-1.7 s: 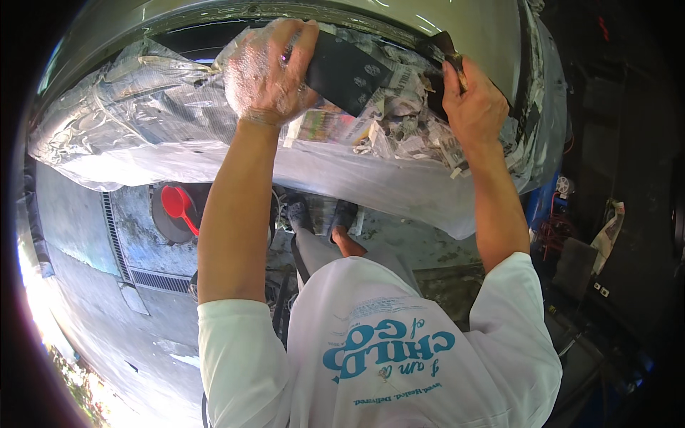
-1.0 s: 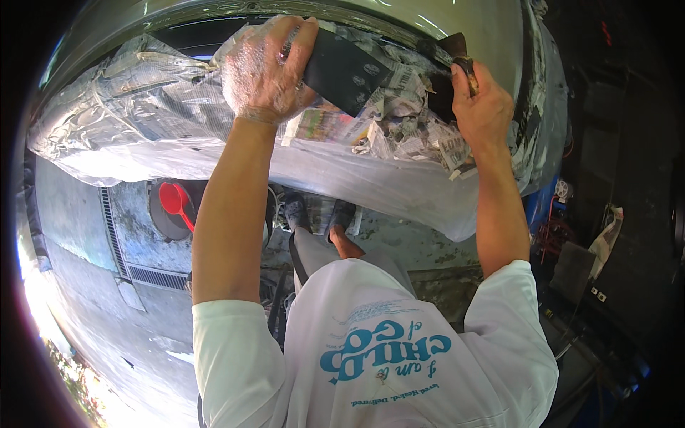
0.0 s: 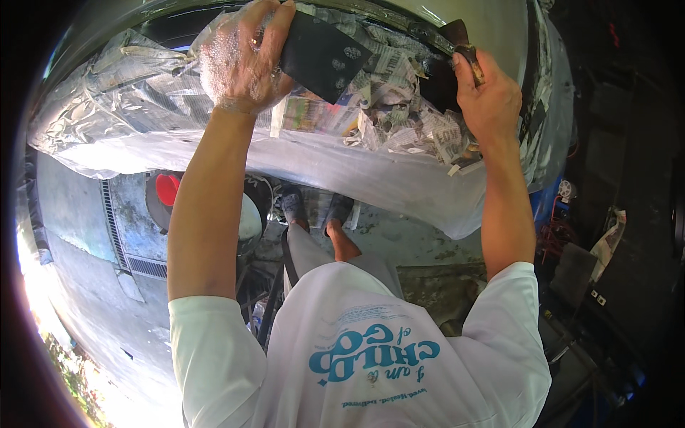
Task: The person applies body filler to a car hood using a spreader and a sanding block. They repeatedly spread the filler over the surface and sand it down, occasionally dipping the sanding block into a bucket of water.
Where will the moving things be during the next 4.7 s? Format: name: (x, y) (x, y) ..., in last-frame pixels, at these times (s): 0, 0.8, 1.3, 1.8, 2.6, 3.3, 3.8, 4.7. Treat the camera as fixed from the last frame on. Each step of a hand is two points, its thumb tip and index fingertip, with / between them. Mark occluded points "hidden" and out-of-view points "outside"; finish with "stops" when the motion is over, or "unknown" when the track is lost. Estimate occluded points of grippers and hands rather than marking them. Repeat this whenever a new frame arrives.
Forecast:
wooden-handled putty knife: (463, 49) (465, 48) (466, 47) (459, 44) (455, 21) (456, 40) (457, 42) (455, 47)
right hand: (455, 59)/(470, 65) (454, 57)/(469, 61) (455, 56)/(470, 62) (448, 54)/(465, 59) (449, 31)/(459, 45) (446, 49)/(462, 52) (445, 50)/(460, 53) (442, 56)/(457, 48)

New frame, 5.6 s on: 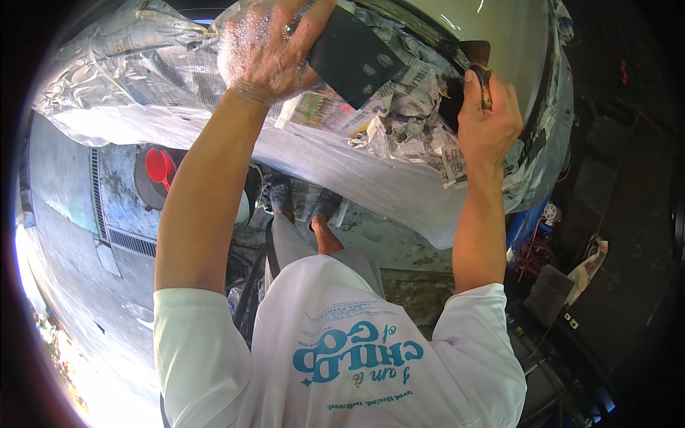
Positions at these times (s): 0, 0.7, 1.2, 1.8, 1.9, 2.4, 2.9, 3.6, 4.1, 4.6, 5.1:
wooden-handled putty knife: (479, 70) (476, 59) (476, 60) (476, 60) (482, 65) (468, 48) (481, 71) (478, 61) (475, 54) (502, 66) (483, 73)
left hand: (327, 45)/(338, 5) (329, 38)/outside (325, 39)/outside (327, 33)/outside (325, 35)/outside (326, 36)/outside (323, 44)/outside (321, 39)/outside (321, 40)/outside (321, 38)/outside (329, 45)/outside
right hand: (465, 75)/(482, 71) (461, 63)/(477, 61) (463, 67)/(479, 65) (464, 70)/(480, 69) (466, 70)/(480, 71) (457, 59)/(473, 58) (469, 78)/(483, 73) (464, 68)/(481, 67) (457, 62)/(474, 59) (483, 72)/(496, 68) (474, 79)/(488, 75)

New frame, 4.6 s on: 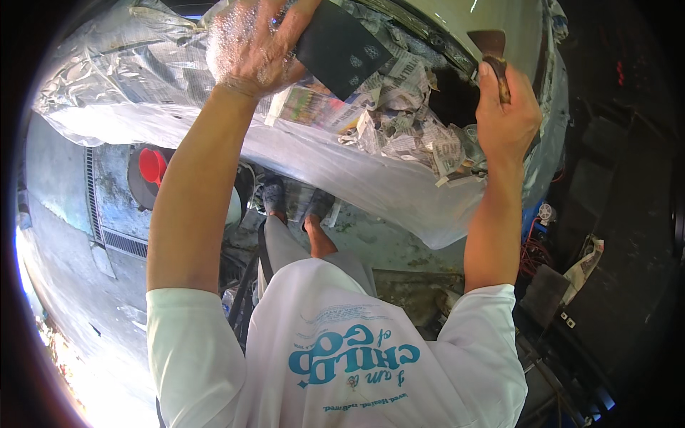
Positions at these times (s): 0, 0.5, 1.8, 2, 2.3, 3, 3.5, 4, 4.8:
wooden-handled putty knife: (493, 60) (475, 68) (459, 42) (483, 64) (478, 67) (477, 63) (474, 59) (475, 66) (480, 61)
right hand: (475, 66)/(488, 63) (465, 74)/(480, 71) (452, 54)/(467, 52) (469, 68)/(481, 67) (467, 73)/(481, 71) (465, 69)/(477, 73) (463, 67)/(474, 68) (464, 70)/(479, 70) (469, 69)/(480, 69)

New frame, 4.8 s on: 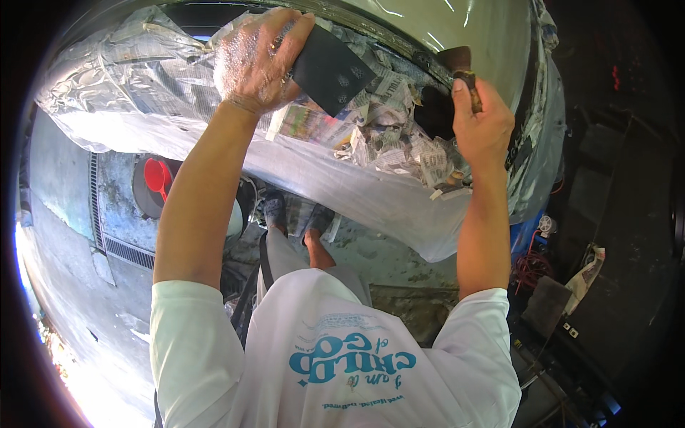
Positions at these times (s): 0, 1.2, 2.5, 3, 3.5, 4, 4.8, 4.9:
dark folded sandpaper sheet: (329, 68) (332, 73) (182, 110) (165, 190) (172, 201) (196, 173) (239, 195) (239, 198)
wooden-handled putty knife: (463, 75) (420, 33) outside (458, 257) (408, 262) (419, 240) (437, 227) (438, 228)
left hand: (308, 63)/(312, 25) (316, 68)/(317, 22) (180, 124)/(181, 98) (170, 211)/(170, 203) (182, 224)/(179, 209) (201, 187)/(215, 174) (192, 207)/(256, 171) (185, 204)/(256, 172)
right hand: (453, 84)/(463, 83) (425, 46)/(437, 40) outside (458, 251)/(453, 245) (399, 263)/(399, 263) (412, 244)/(413, 244) (429, 231)/(427, 233) (430, 230)/(426, 233)

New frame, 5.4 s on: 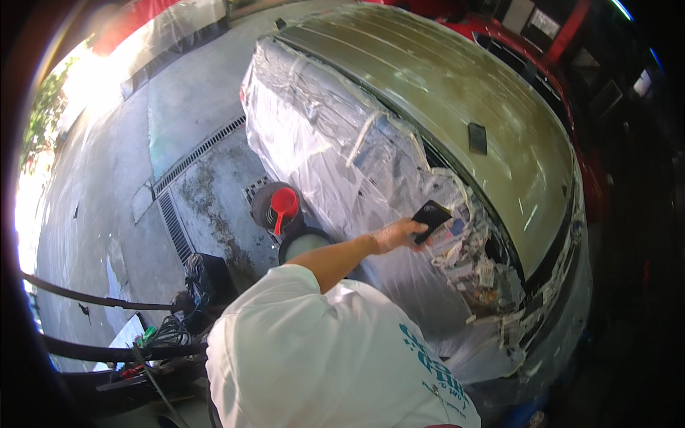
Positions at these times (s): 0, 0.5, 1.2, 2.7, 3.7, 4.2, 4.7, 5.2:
dark folded sandpaper sheet: (430, 220) (409, 205) (424, 137) (425, 137) (424, 140) (422, 144) stops
wooden-handled putty knife: (434, 363) (410, 366) (466, 324) (484, 193) (476, 180) stops
left hand: (422, 224)/(432, 233) (406, 217)/(408, 214) (421, 148)/(414, 128) (421, 142)/(418, 124) (419, 141)/(417, 123) (418, 144)/(416, 124) stops
right hand: (437, 358)/(431, 363) (404, 367)/(402, 370) (458, 327)/(460, 328) (482, 202)/(488, 189) (475, 189)/(481, 177) (474, 192)/(479, 179) (473, 190)/(479, 178) (470, 188)/(475, 175)

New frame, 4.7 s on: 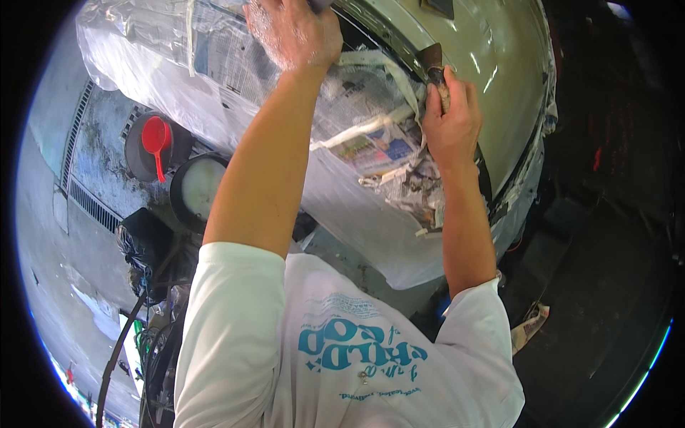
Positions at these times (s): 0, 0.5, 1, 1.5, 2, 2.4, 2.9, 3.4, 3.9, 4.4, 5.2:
dark folded sandpaper sheet: (320, 4) (321, 5) hidden hidden hidden hidden (329, 2) outside outside outside outside
wooden-handled putty knife: (436, 73) (431, 67) (424, 42) (427, 63) (432, 60) (430, 61) (431, 59) (428, 52) (419, 50) (414, 43) (374, 7)
left hand: (310, 5)/outside (316, 5)/outside outside (316, 8)/outside (320, 8)/outside (320, 7)/outside (324, 3)/outside (320, 8)/outside (321, 12)/outside (321, 8)/outside (313, 18)/outside
right hand: (432, 82)/(446, 64) (426, 79)/(440, 58) (422, 68)/(435, 46) (425, 75)/(438, 54) (427, 78)/(441, 56) (424, 75)/(439, 55) (422, 71)/(436, 50) (422, 71)/(437, 49) (414, 62)/(427, 39) (410, 59)/(424, 37) (372, 26)/outside

